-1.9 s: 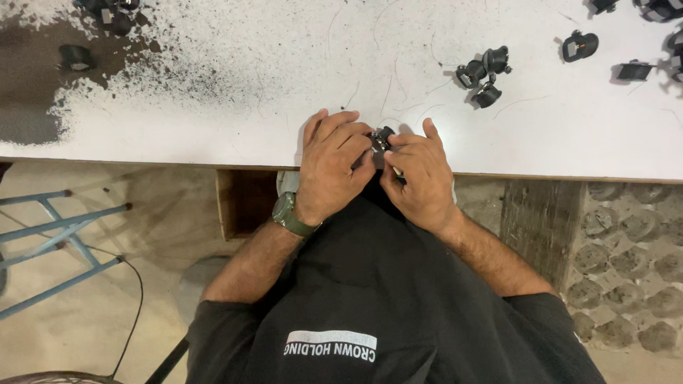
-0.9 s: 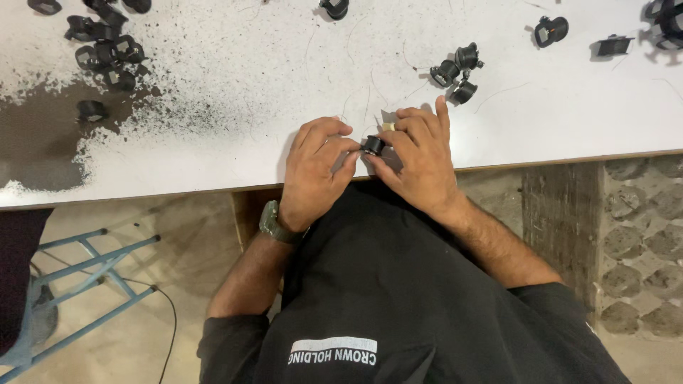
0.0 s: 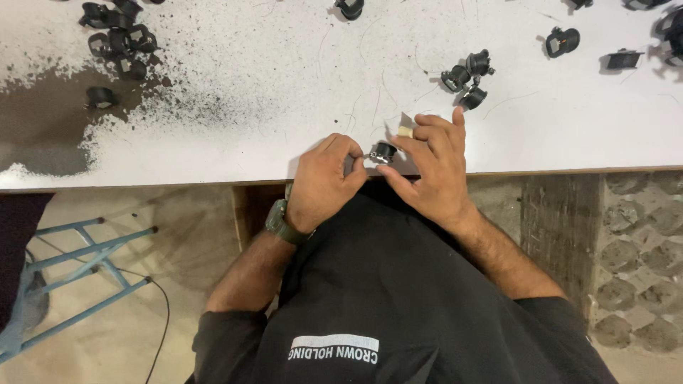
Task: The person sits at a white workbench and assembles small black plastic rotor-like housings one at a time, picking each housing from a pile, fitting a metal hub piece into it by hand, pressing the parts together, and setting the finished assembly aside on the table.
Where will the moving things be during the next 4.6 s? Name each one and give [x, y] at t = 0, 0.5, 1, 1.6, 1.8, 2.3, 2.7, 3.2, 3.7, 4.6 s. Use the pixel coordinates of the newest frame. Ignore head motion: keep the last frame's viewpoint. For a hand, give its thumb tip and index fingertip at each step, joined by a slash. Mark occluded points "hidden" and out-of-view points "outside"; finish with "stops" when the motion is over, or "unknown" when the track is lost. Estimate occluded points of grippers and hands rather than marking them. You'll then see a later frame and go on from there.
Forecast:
black plastic housing with metal terminals: [383, 153] [381, 151] [378, 151] [377, 152] [377, 151] [378, 151] [377, 159] [379, 155] [381, 156] [454, 92]
small blade with taped handle: [406, 129] [413, 150] [391, 180] [390, 182] [398, 178] [399, 133] [395, 139] [403, 140] [396, 184] [423, 134]
left hand: [357, 161]/[355, 155] [331, 155]/[324, 139] [360, 159]/[358, 150] [359, 162]/[357, 156] [359, 162]/[357, 156] [364, 166]/[363, 157] [368, 162]/[368, 155] [362, 161]/[360, 157] [365, 164]/[362, 161] [364, 6]/outside
right hand: [380, 169]/[394, 141] [406, 163]/[411, 157] [383, 175]/[387, 168] [381, 172]/[382, 170] [389, 170]/[391, 165] [382, 166]/[390, 142] [384, 171]/[390, 149] [392, 168]/[394, 151] [386, 179]/[387, 170] [425, 153]/[419, 144]

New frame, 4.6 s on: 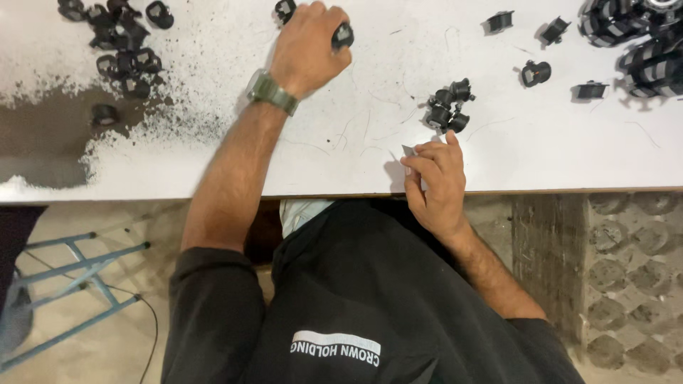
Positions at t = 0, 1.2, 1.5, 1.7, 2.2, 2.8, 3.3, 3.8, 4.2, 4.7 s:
black plastic housing with metal terminals: [341, 35] [365, 162] [367, 168] stops
small blade with taped handle: [409, 154] [393, 143] [386, 153] [390, 157] [389, 192] [387, 196] [386, 195] [377, 191] [377, 193] [379, 183]
left hand: [355, 39]/[350, 8] [345, 164]/[339, 146] [366, 184]/[358, 182] [363, 183]/[355, 181] [364, 186]/[357, 172] [359, 186]/[360, 180] [359, 181]/[358, 177] [354, 183]/[355, 179] [354, 183]/[355, 179] [350, 181]/[348, 175]
right hand: [412, 171]/[405, 162] [376, 183]/[384, 152] [368, 181]/[378, 162] [372, 185]/[383, 167] [385, 194]/[389, 184] [379, 192]/[380, 184] [379, 191]/[380, 184] [374, 191]/[373, 191] [372, 188]/[371, 188] [384, 188]/[377, 186]

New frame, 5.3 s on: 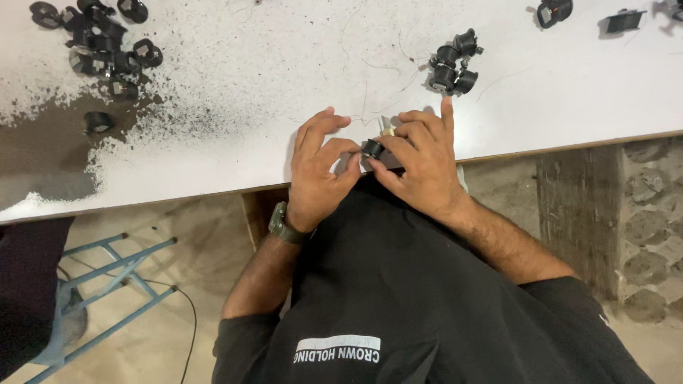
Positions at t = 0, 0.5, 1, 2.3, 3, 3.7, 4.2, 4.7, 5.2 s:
black plastic housing with metal terminals: [372, 148] [372, 153] [376, 154] [432, 90] stops
black plastic housing with metal terminals: hidden hidden hidden outside [380, 151] [378, 145] [376, 147] [378, 146] [371, 147]
small blade with taped handle: [386, 128] [384, 131] [395, 152] [390, 143] [394, 125] [405, 151] [394, 174] [395, 175] [388, 182]
left hand: [354, 158]/[355, 152] [362, 161]/[362, 154] [358, 166]/[353, 164] outside [368, 164]/[377, 139] [365, 159]/[361, 151] [365, 160]/[363, 157] [371, 159]/[369, 156] [361, 161]/[358, 159]
right hand: [374, 163]/[381, 141] [378, 168]/[380, 144] [388, 169]/[390, 163] [394, 154]/[394, 149] [387, 165]/[388, 138] [398, 164]/[397, 157] [387, 171]/[385, 163] [386, 169]/[386, 163] [380, 173]/[379, 172]

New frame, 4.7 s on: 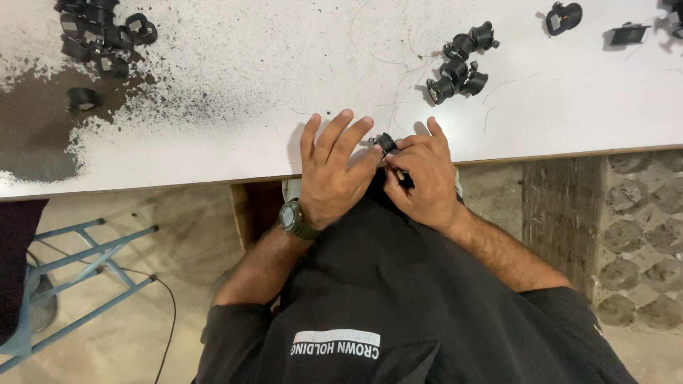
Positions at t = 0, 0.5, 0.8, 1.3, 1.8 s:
small blade with taped handle: [399, 173] [392, 180] [385, 168] [410, 132] [404, 128]
left hand: [376, 155]/[375, 152] [366, 157]/[362, 155] [363, 158]/[362, 155] [353, 163]/[366, 137] [364, 153]/[363, 144]
right hand: [390, 167]/[392, 161] [383, 170]/[384, 170] [383, 165]/[378, 165] [399, 162]/[399, 142] [385, 160]/[391, 136]

